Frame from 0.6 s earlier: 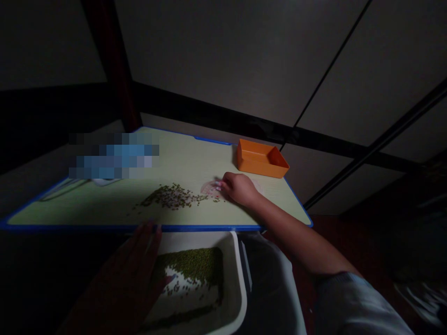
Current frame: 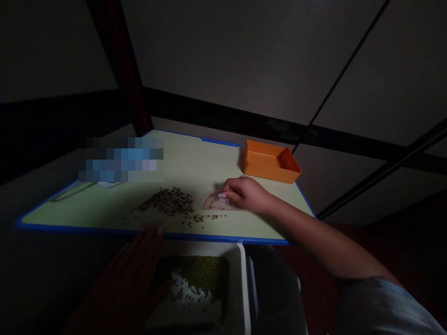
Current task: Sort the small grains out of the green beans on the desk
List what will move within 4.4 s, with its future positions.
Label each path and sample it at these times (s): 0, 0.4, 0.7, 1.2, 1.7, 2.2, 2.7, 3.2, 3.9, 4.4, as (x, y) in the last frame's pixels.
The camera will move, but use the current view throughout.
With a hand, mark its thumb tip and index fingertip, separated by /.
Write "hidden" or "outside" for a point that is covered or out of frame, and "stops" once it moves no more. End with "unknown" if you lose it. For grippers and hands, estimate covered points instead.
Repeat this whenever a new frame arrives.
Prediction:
clear pink plastic protractor: (217, 202) (234, 201) (237, 202) (240, 211) (241, 225) (238, 226) (239, 216) (232, 219) (224, 223) (223, 221)
left hand: (167, 278)/(162, 239) (173, 273)/(165, 235) (169, 271)/(155, 233) (169, 270)/(153, 231) (172, 270)/(153, 231) stops
right hand: (222, 195)/(226, 200) (238, 194)/(243, 198) (241, 195)/(246, 199) (242, 206)/(248, 207) (240, 220)/(251, 219) (237, 223)/(248, 222) (236, 212)/(248, 213) (231, 214)/(242, 217) (221, 217)/(233, 220) (218, 217)/(231, 219)

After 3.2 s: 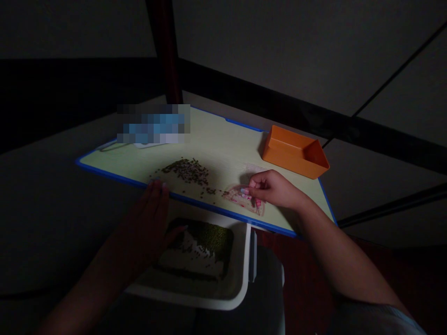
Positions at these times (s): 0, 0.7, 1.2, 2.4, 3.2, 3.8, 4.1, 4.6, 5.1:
clear pink plastic protractor: (243, 198) (234, 199) (234, 198) (231, 200) (229, 201) (226, 199) (230, 192) (223, 193) (217, 197)
left hand: (183, 227)/(168, 190) (183, 227)/(169, 190) (182, 226)/(168, 190) (182, 227)/(168, 190) (182, 226)/(168, 190) (182, 227)/(168, 189) (182, 227)/(168, 190) (181, 227)/(166, 190) (174, 224)/(159, 187)
right hand: (243, 193)/(253, 199) (233, 194)/(243, 199) (229, 192)/(242, 198) (226, 196)/(241, 201) (227, 195)/(238, 201) (224, 193)/(235, 199) (231, 187)/(239, 194) (224, 186)/(230, 193) (218, 189)/(227, 195)

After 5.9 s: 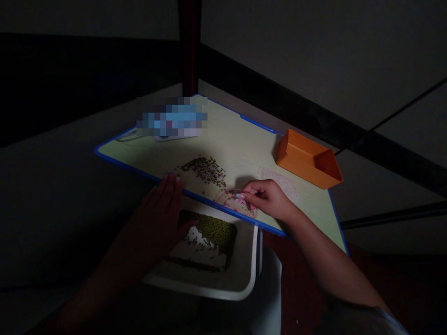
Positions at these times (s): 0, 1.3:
clear pink plastic protractor: (235, 203) (217, 196)
left hand: (193, 222)/(181, 184) (185, 219)/(168, 182)
right hand: (235, 197)/(244, 204) (217, 188)/(227, 196)

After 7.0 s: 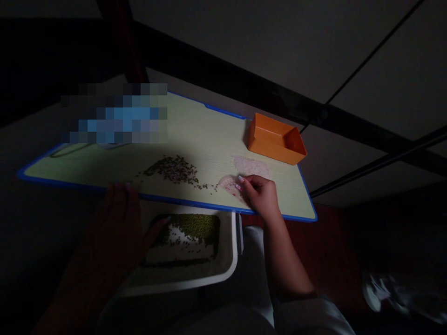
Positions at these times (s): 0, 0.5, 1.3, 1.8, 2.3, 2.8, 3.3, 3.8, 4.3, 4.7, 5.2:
clear pink plastic protractor: (232, 187) (230, 186) (230, 191) (233, 191) (228, 193) (233, 189) (231, 192) stops
right hand: (240, 179)/(239, 187) (238, 180)/(236, 188) (237, 183)/(236, 191) (239, 184)/(239, 193) (234, 185)/(235, 194) (239, 181)/(238, 190) (237, 184)/(238, 193) stops

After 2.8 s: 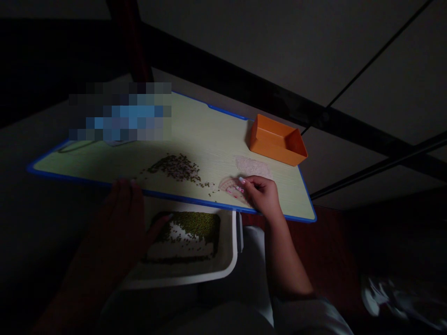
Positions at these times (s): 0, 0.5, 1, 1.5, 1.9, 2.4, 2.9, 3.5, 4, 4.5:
clear pink plastic protractor: (234, 188) (232, 191) (230, 194) (232, 191) (229, 189) (230, 192) (227, 189) (221, 189) (220, 194) (225, 186)
right hand: (240, 180)/(239, 189) (239, 183)/(239, 192) (236, 187)/(237, 195) (238, 184)/(239, 194) (236, 183)/(238, 192) (236, 184)/(238, 194) (234, 182)/(235, 191) (226, 181)/(227, 189) (224, 185)/(223, 192) (234, 180)/(233, 189)

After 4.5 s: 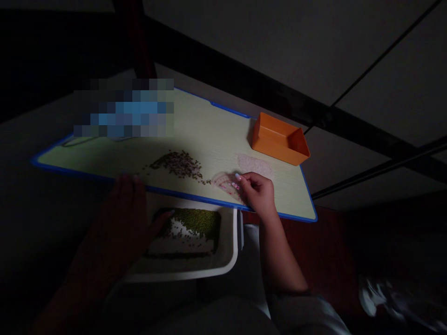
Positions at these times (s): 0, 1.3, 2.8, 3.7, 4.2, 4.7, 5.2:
clear pink plastic protractor: (227, 183) (223, 183) (245, 166) (187, 150) (213, 166) (224, 170) (231, 170)
pile of green beans mixed with small grains: (180, 164) (180, 164) (180, 164) (180, 164) (180, 168) (187, 170) (186, 172)
right hand: (236, 177)/(235, 186) (233, 178)/(235, 190) (251, 163)/(255, 167) (189, 141)/(195, 144) (214, 158)/(217, 162) (229, 163)/(231, 167) (237, 164)/(239, 167)

